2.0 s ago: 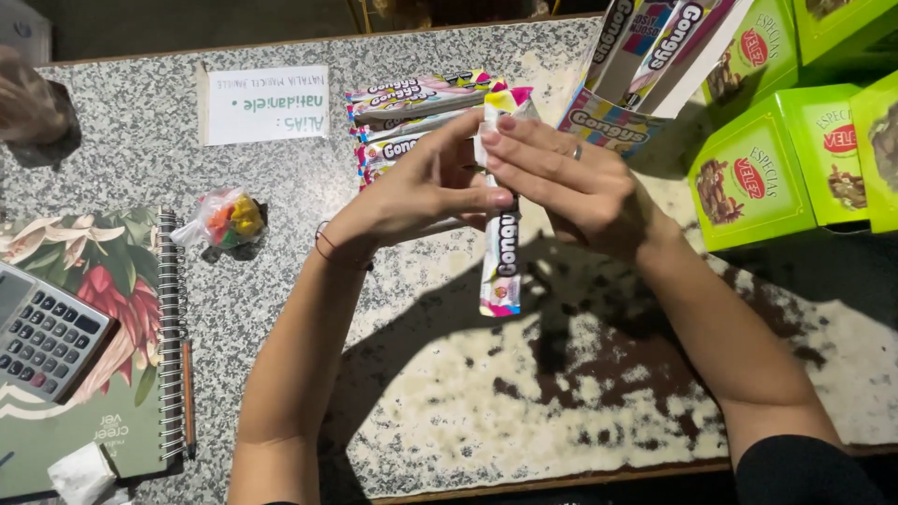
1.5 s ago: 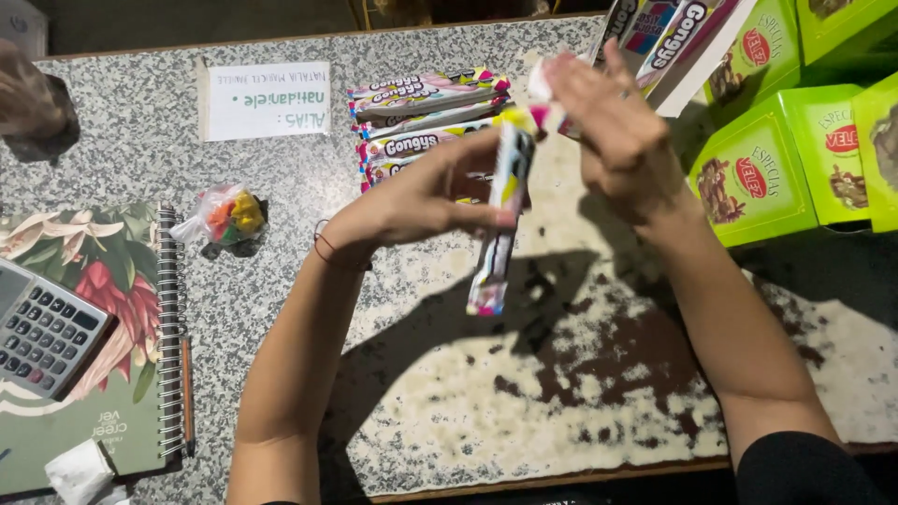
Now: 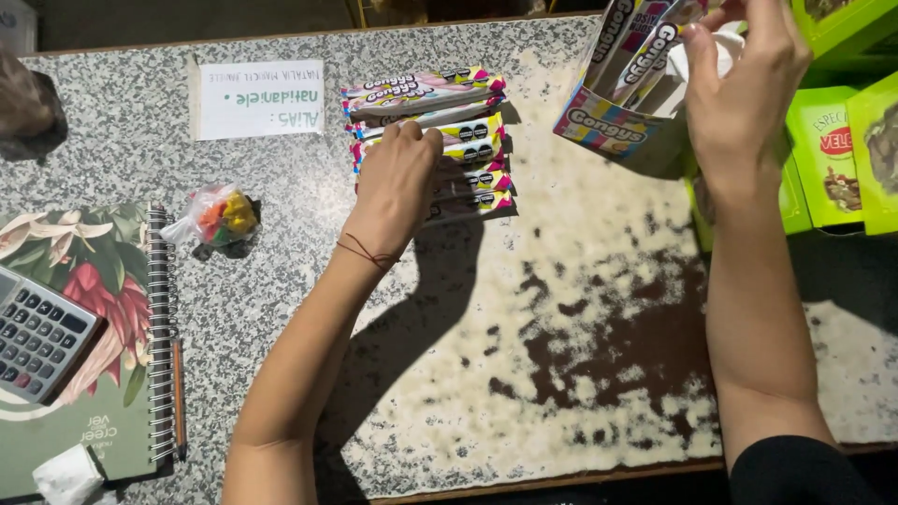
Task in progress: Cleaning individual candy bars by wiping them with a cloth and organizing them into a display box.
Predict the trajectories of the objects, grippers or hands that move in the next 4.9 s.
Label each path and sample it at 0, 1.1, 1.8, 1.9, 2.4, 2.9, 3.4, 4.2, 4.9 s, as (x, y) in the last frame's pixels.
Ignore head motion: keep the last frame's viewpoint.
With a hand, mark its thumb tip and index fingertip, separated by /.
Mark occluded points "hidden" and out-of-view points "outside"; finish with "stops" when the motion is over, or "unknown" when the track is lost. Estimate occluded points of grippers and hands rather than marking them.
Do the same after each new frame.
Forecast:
white wiping cloth: (702, 59) (473, 152) (476, 145) (476, 146) (491, 116) (483, 102) (478, 108) (491, 101) (508, 97)
Gongys candy bar: hidden (461, 101) (451, 93) (466, 99) (484, 91) (490, 109) (488, 168) (462, 140) (435, 87)
left hand: (402, 166)/(424, 154) (451, 93)/(490, 108) (446, 85)/(481, 100) (455, 91)/(501, 97) (464, 102)/(487, 73) (497, 153)/(516, 101) (499, 182)/(503, 105) (481, 139)/(447, 66) (464, 104)/(456, 94)
right hand: (693, 23)/(718, 4) (516, 169)/(471, 149) (480, 200)/(454, 183) (482, 200)/(450, 182) (505, 142)/(464, 144) (525, 145)/(492, 120) (536, 148)/(487, 122) (540, 160)/(498, 105) (530, 144)/(510, 99)

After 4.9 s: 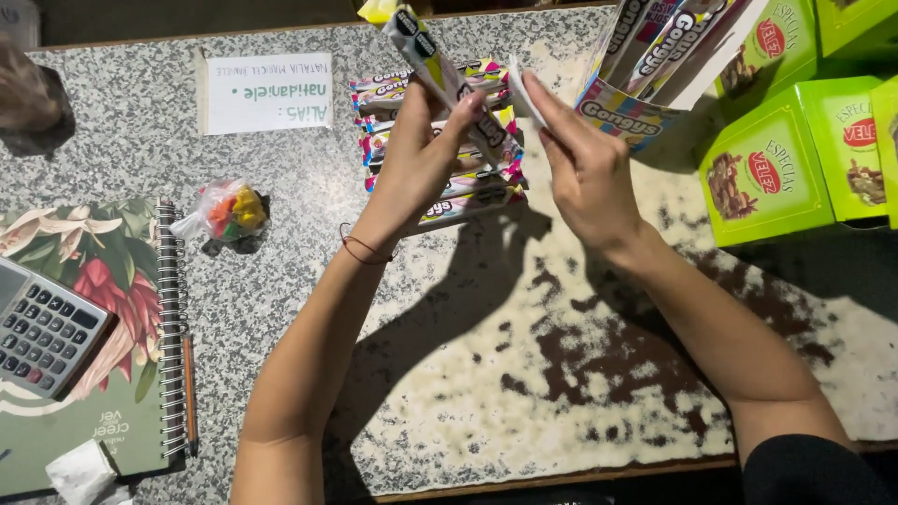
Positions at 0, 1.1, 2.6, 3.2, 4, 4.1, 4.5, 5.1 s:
white wiping cloth: (521, 91) (469, 143) (479, 132) (547, 81) (772, 42) (760, 40) (798, 31) (722, 68)
Gongys candy bar: (446, 81) (479, 91) (505, 194) (499, 151) (687, 27) (687, 20) (699, 26) (692, 56)
left hand: (477, 99)/(466, 89) (461, 84)/(485, 131) (519, 220)/(511, 97) (504, 184)/(487, 75) (515, 133)/(484, 75) (515, 136)/(482, 74) (464, 151)/(463, 135) (421, 172)/(440, 164)
right hand: (543, 139)/(523, 93) (506, 164)/(473, 150) (528, 169)/(498, 126) (605, 120)/(551, 83) outside outside outside/(817, 44) (726, 28)/(745, 17)

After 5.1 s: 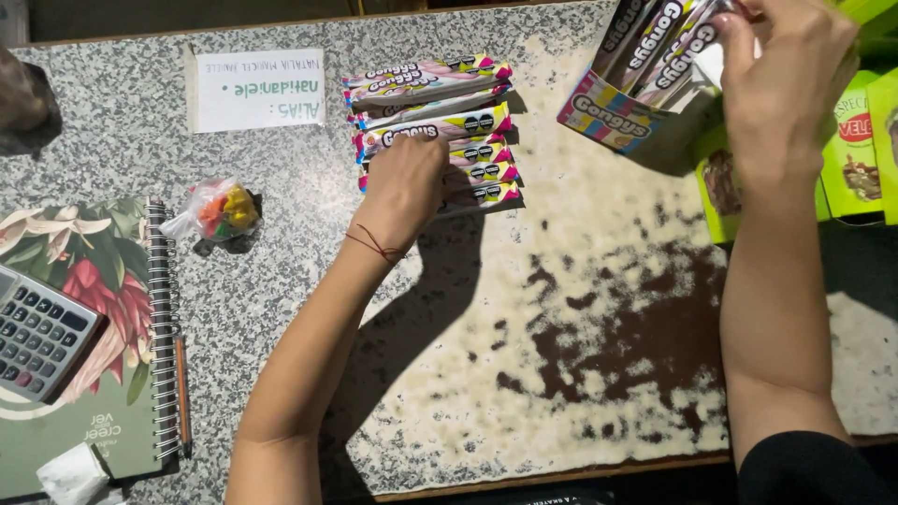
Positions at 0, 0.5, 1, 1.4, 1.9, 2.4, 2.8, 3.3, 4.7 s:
white wiping cloth: (718, 62) (759, 28) (670, 39) (466, 140) (417, 222) (489, 107) (496, 90) (496, 100) (513, 204)
Gongys candy bar: (452, 177) (449, 181) (461, 154) (464, 114) (426, 95) (477, 118) (482, 152) (450, 178) (446, 114)
left hand: (416, 168)/(434, 160) (415, 176)/(424, 187) (459, 162)/(453, 158) (463, 84)/(503, 95) (420, 63)/(455, 54) (489, 107)/(494, 51) (516, 145)/(527, 85) (492, 177)/(478, 77) (438, 75)/(395, 31)
right hand: (722, 21)/(742, 10) (754, 15)/outside (676, 41)/outside (508, 162)/(475, 144) (461, 253)/(427, 233) (529, 143)/(480, 133) (541, 147)/(499, 116) (522, 150)/(491, 128) (470, 201)/(460, 181)

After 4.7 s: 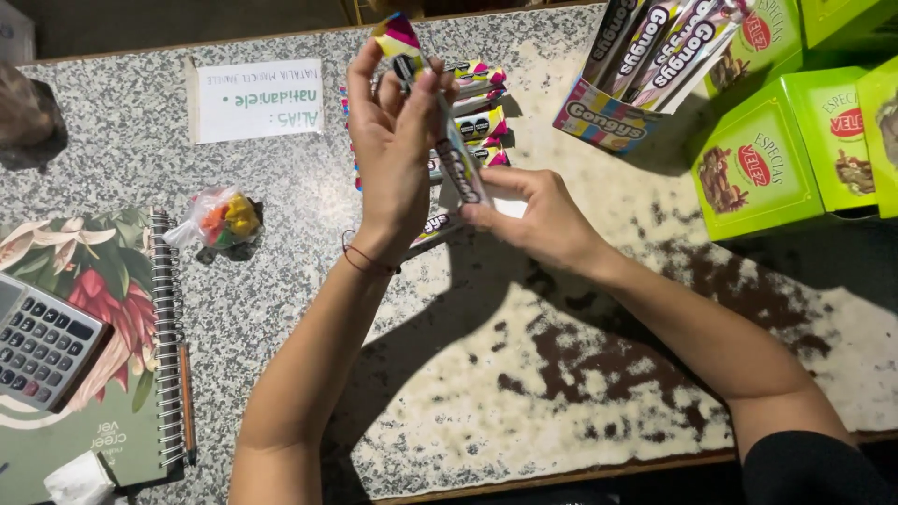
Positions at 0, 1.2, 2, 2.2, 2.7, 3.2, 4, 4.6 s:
white wiping cloth: (508, 206) (473, 145) (479, 109) (459, 149) (474, 124) (538, 75) (808, 30) (681, 77)
Gongys candy bar: (438, 119) (410, 82) (491, 150) (477, 161) (486, 202) (477, 174) (683, 10) (650, 43)
left hand: (430, 82)/(387, 40) (402, 68)/(423, 67) (510, 175)/(510, 146) (496, 197)/(488, 88) (509, 195)/(512, 107) (492, 171)/(490, 86) (477, 232)/(473, 193) (432, 221)/(445, 217)
right hand: (465, 204)/(455, 185) (503, 162)/(475, 155) (537, 143)/(494, 114) (492, 167)/(472, 145) (514, 152)/(487, 121) (587, 108)/(543, 72) outside (665, 39)/(676, 26)

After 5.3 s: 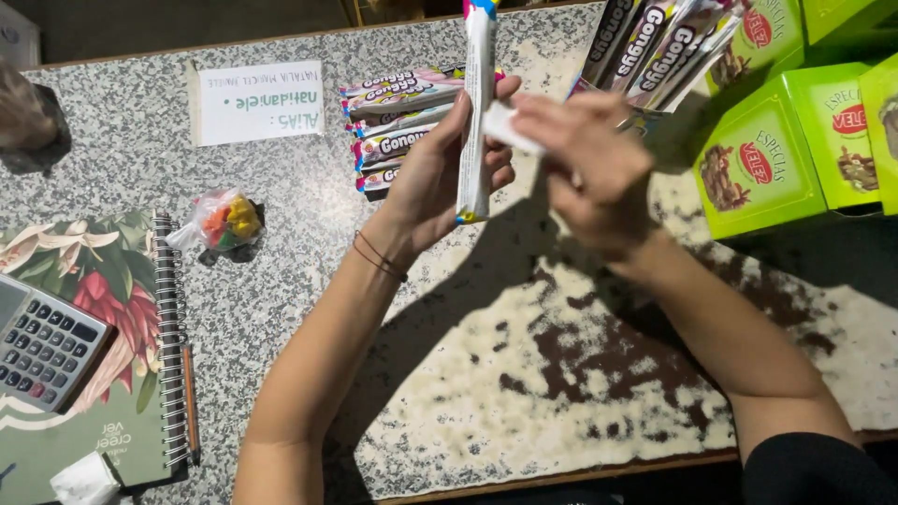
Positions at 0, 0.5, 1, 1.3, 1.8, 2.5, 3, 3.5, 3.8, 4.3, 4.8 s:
white wiping cloth: (508, 129) (436, 177) (452, 189) (449, 148) (500, 89) (485, 112) (486, 108) (503, 115) (511, 137) (523, 171) (534, 110)
Gongys candy bar: (477, 109) (415, 108) (400, 93) (459, 109) (510, 123) (507, 173) (489, 188) (458, 130) (448, 114) (459, 83) (409, 65)
left hand: (469, 95)/(513, 86) (402, 84)/(437, 62) (390, 68)/(429, 44) (459, 98)/(455, 57) (506, 134)/(513, 90) (514, 171)/(516, 95) (515, 209)/(526, 108) (482, 127)/(401, 31) (454, 99)/(369, 29) (475, 106)/(428, 47) (452, 90)/(465, 93)
right hand: (559, 139)/(527, 116) (503, 208)/(437, 182) (485, 200)/(457, 184) (484, 165)/(454, 152) (564, 121)/(513, 85) (502, 155)/(500, 105) (543, 139)/(500, 100) (557, 169)/(489, 119) (503, 166)/(482, 125) (502, 180)/(496, 109) (530, 126)/(544, 65)

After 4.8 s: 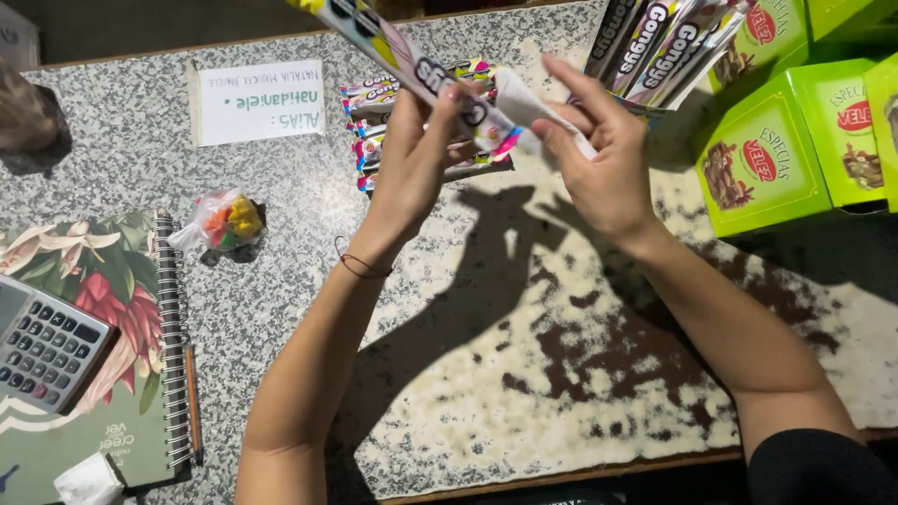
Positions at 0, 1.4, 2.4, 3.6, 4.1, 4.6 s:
white wiping cloth: (536, 109) (481, 122) (503, 102) (497, 102) (551, 149) (594, 149)
Gongys candy bar: (414, 67) (476, 86) (509, 133) (500, 198) (458, 102) (542, 100)
left hand: (454, 91)/(466, 93) (464, 104)/(475, 132) (509, 199)/(515, 110) (517, 239)/(505, 90) (464, 109)/(444, 57) (514, 131)/(500, 72)
right hand: (533, 125)/(546, 64) (494, 171)/(463, 163) (559, 121)/(515, 101) (558, 133)/(511, 96) (574, 130)/(532, 120) (604, 83)/(589, 87)

